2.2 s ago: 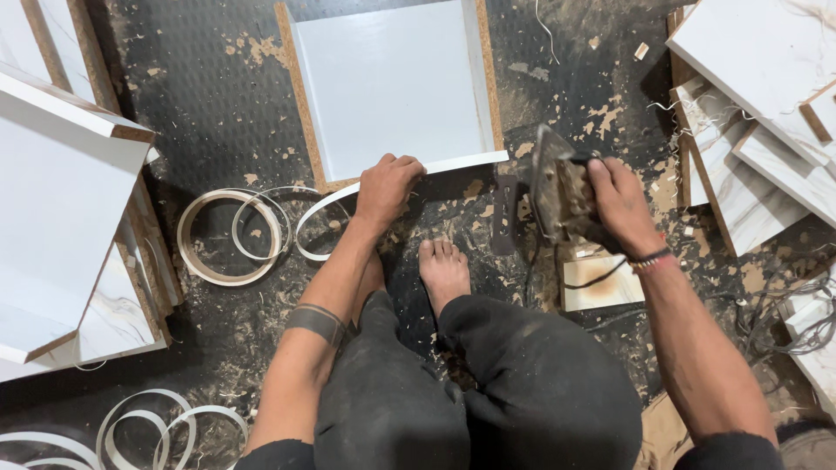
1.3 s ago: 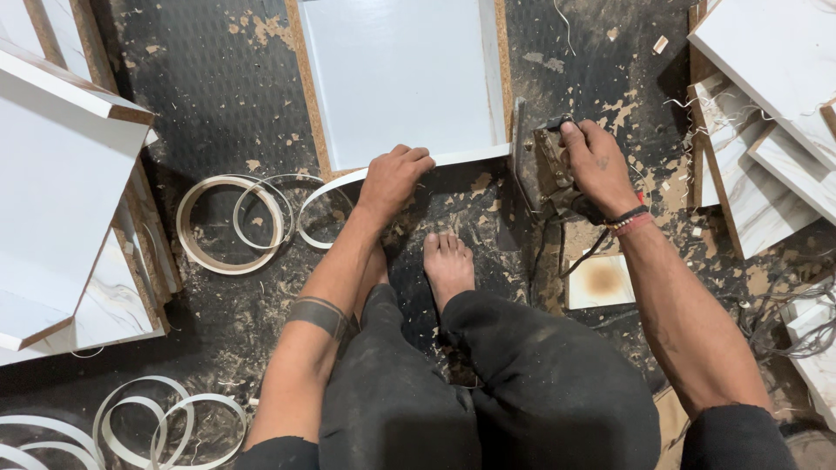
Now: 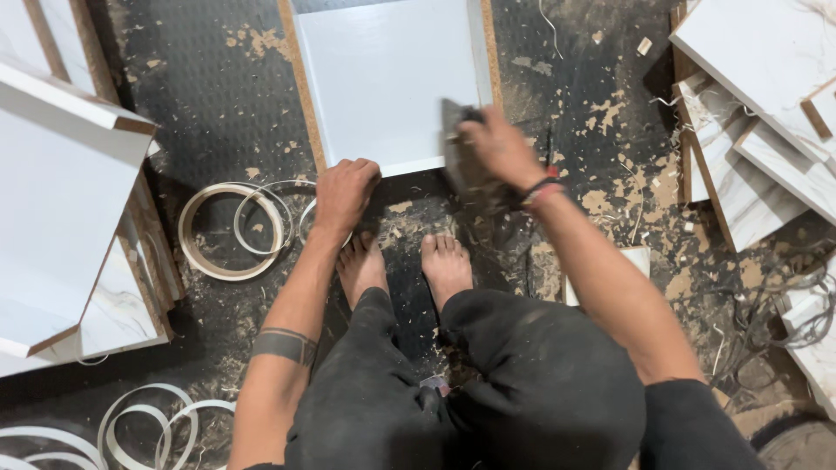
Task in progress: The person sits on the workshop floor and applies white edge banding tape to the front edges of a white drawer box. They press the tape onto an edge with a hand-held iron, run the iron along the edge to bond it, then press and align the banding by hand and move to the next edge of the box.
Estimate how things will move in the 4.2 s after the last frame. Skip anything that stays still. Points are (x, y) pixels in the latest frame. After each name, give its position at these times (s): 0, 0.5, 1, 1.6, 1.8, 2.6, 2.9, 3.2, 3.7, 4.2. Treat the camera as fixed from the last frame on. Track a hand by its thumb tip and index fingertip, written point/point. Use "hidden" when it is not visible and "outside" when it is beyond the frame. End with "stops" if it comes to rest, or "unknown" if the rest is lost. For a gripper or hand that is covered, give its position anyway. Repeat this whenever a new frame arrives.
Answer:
clothes iron with black handle: (470, 154) (469, 154) (364, 168) (500, 153) (512, 154) (342, 178) (331, 176) (327, 177) stops
small coil of white edge banding tape: (238, 230) (234, 233) (230, 229) (217, 235) (216, 232) (224, 229) (227, 225) stops
left hand: (375, 177)/(376, 176) (375, 178)/(377, 173) (321, 192)/(314, 179) (375, 180)/(367, 164) (384, 171)/(376, 155) (314, 182)/(310, 174) (312, 178)/(309, 177) (316, 180)/(310, 178) (324, 176)/(318, 174) (312, 173)/(315, 173)
right hand: (465, 123)/(474, 120) (473, 125)/(486, 120) (362, 142)/(383, 137) (514, 118)/(525, 114) (528, 119)/(541, 116) (344, 149)/(366, 144) (336, 149)/(359, 146) (333, 149)/(356, 145) stops

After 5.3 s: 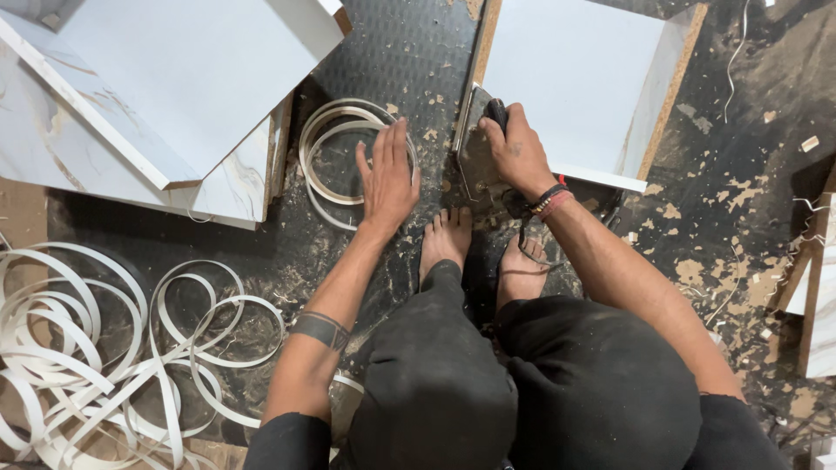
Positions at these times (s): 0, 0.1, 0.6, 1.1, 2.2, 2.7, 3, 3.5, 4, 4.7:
white drawer box: (577, 89) (577, 89) (578, 87) (568, 83) (568, 67) (565, 70) (556, 68) (563, 73) (555, 78) (556, 79)
clothes iron with black handle: (481, 144) (485, 144) (605, 183) (676, 296) (695, 329) stops
left hand: (419, 170)/(400, 120) (421, 176)/(410, 120) (459, 165)/(474, 144) (459, 153)/(466, 140) (480, 146)/(486, 115) (510, 163)/(514, 120) (504, 173)/(515, 131) (485, 171)/(487, 106) (464, 140)/(452, 99) (460, 145)/(450, 102)
right hand: (485, 121)/(505, 125) (488, 122)/(509, 122) (610, 157)/(627, 160) (692, 276)/(689, 276) (494, 151)/(505, 118) (625, 130)/(658, 102) (518, 155)/(529, 120) (652, 148)/(663, 135) (630, 185)/(621, 187) (627, 183)/(628, 187)

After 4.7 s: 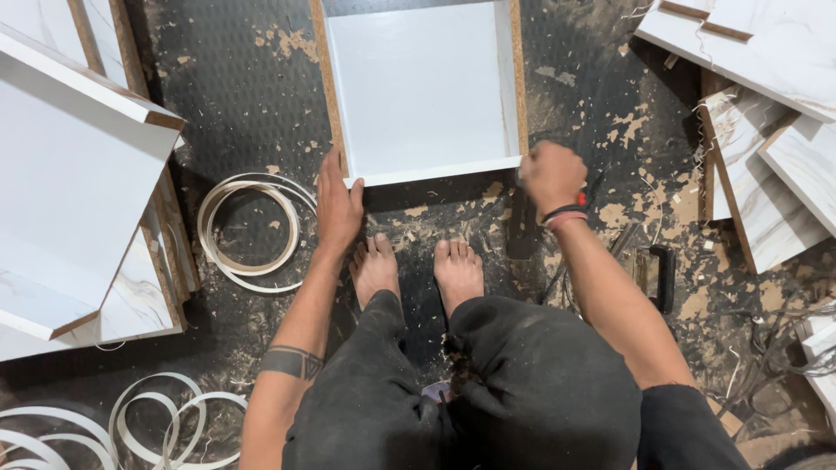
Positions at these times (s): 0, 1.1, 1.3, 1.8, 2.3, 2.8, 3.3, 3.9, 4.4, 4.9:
white drawer box: (423, 89) (452, 86) (450, 90) (403, 106) (420, 92) stops
left hand: (359, 181)/(332, 146) (337, 157)/(340, 153) (347, 163)/(346, 154) (298, 254)/(301, 228) (312, 208)/(315, 195) (325, 196)/(322, 170) (392, 213)/(392, 198) (375, 196)/(373, 182) (406, 195)/(423, 174) (431, 183)/(446, 167)
right hand: (531, 158)/(534, 161) (525, 151)/(540, 149) (472, 189)/(474, 197) (453, 206)/(453, 192) (491, 175)/(493, 162) (447, 204)/(445, 192) (504, 178)/(508, 180) (524, 157)/(527, 164) (523, 155)/(526, 151) (524, 156)/(527, 149)

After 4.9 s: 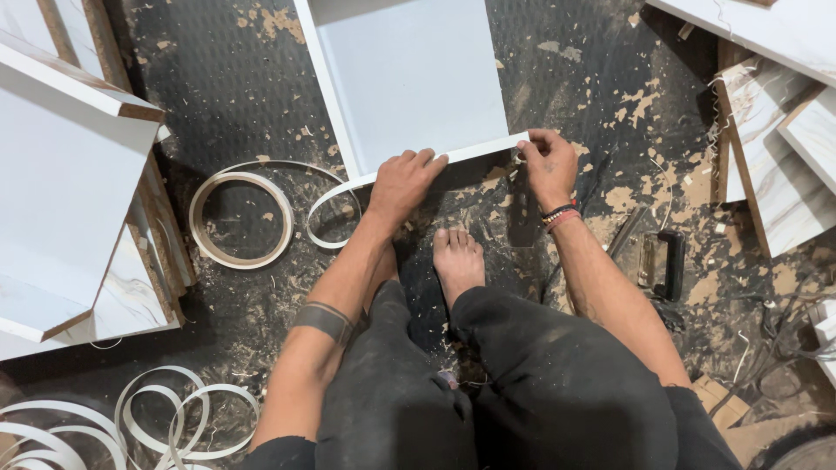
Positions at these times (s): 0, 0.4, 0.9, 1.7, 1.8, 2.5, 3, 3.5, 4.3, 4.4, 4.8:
clothes iron with black handle: (650, 261) (650, 261) (643, 265) (545, 151) (543, 146) (449, 160) (529, 137) (397, 170) (375, 177) stops
left hand: (426, 174)/(441, 157) (426, 173)/(440, 160) (431, 169)/(440, 160) (432, 167)/(441, 162) (432, 168)/(441, 162) (376, 187)/(376, 184) (381, 186)/(380, 180) (357, 195)/(347, 182) (358, 180)/(352, 180) stops
right hand: (523, 143)/(526, 135) (528, 143)/(536, 129) (668, 242)/(670, 241) (556, 106)/(571, 107) (554, 109)/(569, 117) (447, 135)/(460, 133) (537, 104)/(557, 104) (392, 149)/(416, 144) (368, 152)/(393, 147) stops

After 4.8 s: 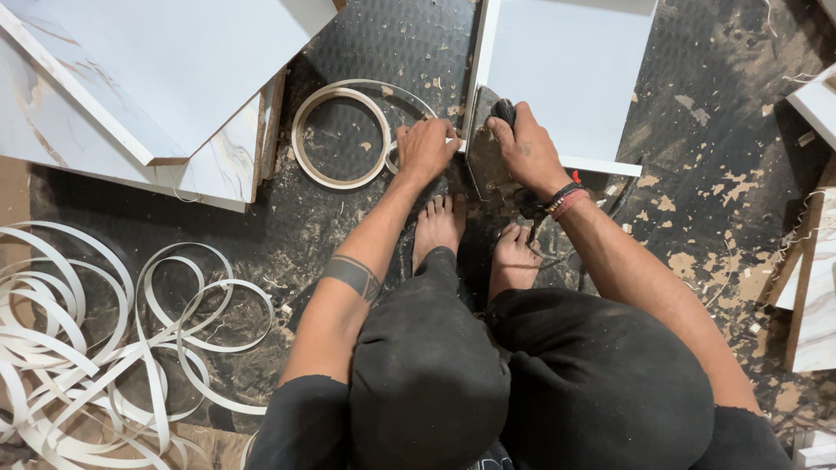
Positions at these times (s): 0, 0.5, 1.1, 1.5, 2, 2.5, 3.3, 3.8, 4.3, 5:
clothes iron with black handle: (489, 146) (489, 145) (490, 146) (504, 146) (616, 171) (666, 300) (696, 328) stops
left hand: (456, 143)/(451, 141) (460, 143)/(459, 138) (427, 161)/(422, 135) (452, 160)/(459, 141) (465, 159)/(467, 151) (470, 159)/(470, 144) (474, 162)/(480, 147) (476, 161)/(484, 147) (478, 162)/(485, 147) (498, 169)/(505, 116)
right hand: (493, 119)/(513, 125) (492, 119)/(512, 123) (491, 120)/(511, 125) (510, 125)/(528, 128) (636, 145)/(647, 150) (696, 277)/(690, 287) (537, 264)/(559, 250) (506, 249)/(513, 239) (560, 187)/(575, 167) (500, 137)/(514, 151)

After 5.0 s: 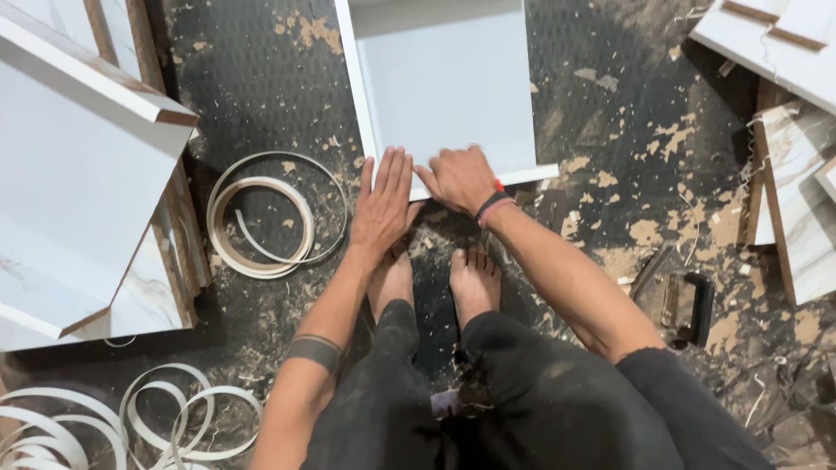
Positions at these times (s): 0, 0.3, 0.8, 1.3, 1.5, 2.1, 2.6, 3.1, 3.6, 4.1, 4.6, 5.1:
white drawer box: (444, 94) (437, 91) (435, 97) (431, 88) (429, 87) (427, 96) (428, 99) (426, 101) (427, 100) (462, 101) (399, 75) (409, 75)
left hand: (424, 204)/(408, 154) (420, 202)/(408, 157) (432, 203)/(428, 167) (398, 205)/(404, 165) (426, 208)/(427, 163) (379, 210)/(387, 167) (378, 209)/(375, 167) (384, 218)/(371, 172) (369, 184)/(342, 162) (393, 186)/(368, 169) (313, 222)/(308, 197) (268, 251)/(256, 247)
right hand: (417, 170)/(438, 177) (495, 159)/(512, 155) (428, 164)/(437, 164) (495, 142)/(497, 162) (464, 154)/(482, 167) (519, 144)/(507, 158) (531, 180)/(530, 183) (515, 182)/(518, 184) (439, 195)/(443, 170) (504, 170)/(512, 162) (525, 163)/(504, 132) (459, 147)/(456, 133)

